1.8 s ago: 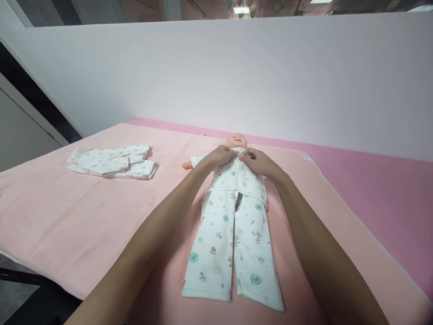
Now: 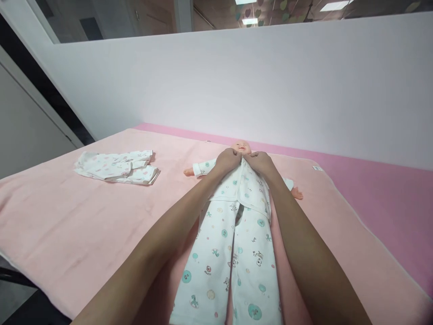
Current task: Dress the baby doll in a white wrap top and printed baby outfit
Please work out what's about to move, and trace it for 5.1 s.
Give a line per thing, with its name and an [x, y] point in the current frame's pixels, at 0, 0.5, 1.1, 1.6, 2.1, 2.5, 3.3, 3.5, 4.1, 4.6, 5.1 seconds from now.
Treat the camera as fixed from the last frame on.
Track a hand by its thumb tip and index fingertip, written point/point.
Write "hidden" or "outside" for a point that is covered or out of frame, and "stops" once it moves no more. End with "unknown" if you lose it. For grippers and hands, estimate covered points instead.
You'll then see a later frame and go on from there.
white printed baby pants: [232, 257] [232, 257] [232, 257] [232, 257] [232, 257] [232, 257] [230, 255] [228, 263] [223, 303] outside outside
white printed baby top: [240, 181] [241, 182] [242, 182] [243, 181] [241, 176] [263, 178] [266, 174] stops
left hand: [241, 155]/[238, 161] [241, 155]/[236, 160] [240, 153]/[236, 160] [241, 151]/[240, 157] [233, 206]/[228, 194] [182, 178]/[181, 186] [234, 183]/[221, 181] [228, 202]/[216, 194] [222, 251]/[207, 223] [214, 294]/[208, 245] [213, 315]/[203, 280]
right hand: [243, 155]/[247, 162] [243, 155]/[245, 162] [245, 156]/[247, 157] [245, 153]/[246, 157] [248, 212]/[256, 207] [311, 211]/[325, 229] [250, 186]/[262, 190] [252, 213]/[262, 205] [245, 253]/[258, 228] [246, 312]/[256, 264] [251, 320]/[259, 298]

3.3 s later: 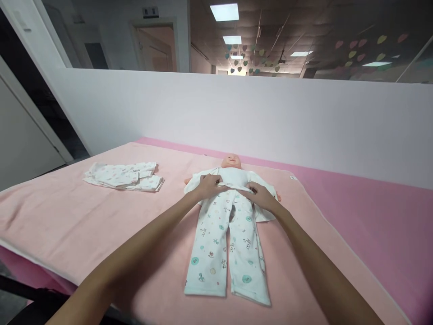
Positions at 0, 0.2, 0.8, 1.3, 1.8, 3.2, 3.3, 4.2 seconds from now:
white printed baby pants: [228, 237] [227, 240] [226, 263] [224, 285] [224, 293] hidden hidden hidden
left hand: [229, 188]/[218, 186] [224, 202]/[215, 197] [222, 235]/[209, 218] [218, 266]/[211, 234] [217, 280]/[208, 258] unknown
right hand: [240, 189]/[249, 193] [243, 208]/[250, 203] [238, 236]/[247, 220] [241, 273]/[247, 244] [244, 282]/[249, 267] unknown

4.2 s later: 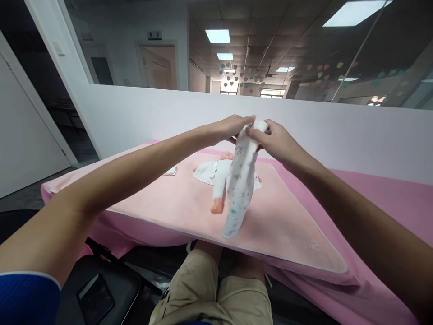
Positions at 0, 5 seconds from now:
white printed baby pants: [242, 176] [138, 191]
left hand: [265, 120]/[255, 139] [215, 168]/[215, 174]
right hand: [246, 130]/[251, 132] [249, 181]/[247, 194]

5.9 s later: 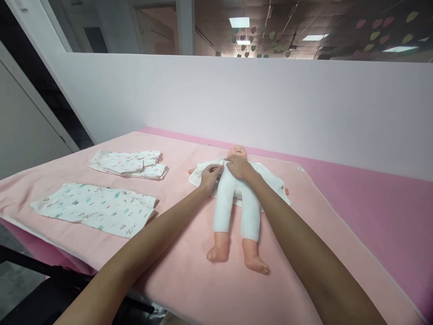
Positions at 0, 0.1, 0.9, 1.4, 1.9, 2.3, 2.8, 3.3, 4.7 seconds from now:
baby doll with white cloth body: [236, 184] [235, 183] [233, 182] [232, 183] [237, 183] [245, 183] [248, 181] [239, 183] [244, 188]
white printed baby top: [219, 172] [218, 172] [214, 181] [214, 183] [219, 184] [224, 186] [228, 185] [222, 186] [261, 192]
left hand: [224, 163]/[220, 167] [221, 162]/[219, 168] [221, 165]/[216, 162] [217, 164]/[214, 162] [213, 161]/[214, 161] [210, 162]/[213, 163] [207, 162]/[213, 165] [221, 166]/[220, 164] [257, 177]/[256, 168]
right hand: [229, 162]/[226, 160] [226, 161]/[223, 161] [220, 172]/[220, 162] [220, 169]/[221, 161] [225, 168]/[225, 159] [237, 162]/[237, 154] [244, 162]/[244, 152] [228, 164]/[230, 155] [263, 177]/[261, 172]

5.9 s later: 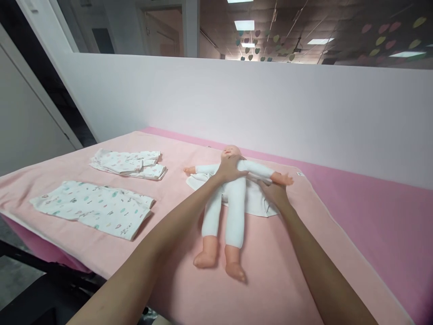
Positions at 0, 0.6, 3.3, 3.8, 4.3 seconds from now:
baby doll with white cloth body: [230, 185] [233, 182] outside stops
white printed baby top: [252, 197] [257, 196] [238, 191] [234, 191] [237, 286]
left hand: [246, 171]/[245, 159] [213, 172]/[208, 166] [200, 186]/[191, 179] [198, 178]/[194, 183] outside
right hand: [260, 179]/[267, 169] [271, 182]/[270, 181] unknown

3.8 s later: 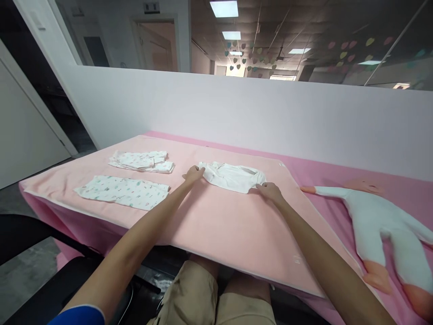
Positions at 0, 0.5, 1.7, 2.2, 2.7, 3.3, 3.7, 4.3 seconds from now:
white printed baby top: [231, 177] [236, 222] [231, 223] [238, 223] [238, 219] [245, 207] [247, 200] [247, 205]
left hand: [203, 168]/[200, 172] [217, 271]/[219, 261] [215, 173]/[215, 172] [231, 148]/[226, 155] [224, 180]/[223, 173] [237, 179]/[237, 173] [229, 176]/[233, 173] [239, 172]/[242, 169]
right hand: [257, 185]/[261, 190] [265, 276]/[260, 264] [247, 214]/[257, 205] [253, 226]/[267, 210] unknown

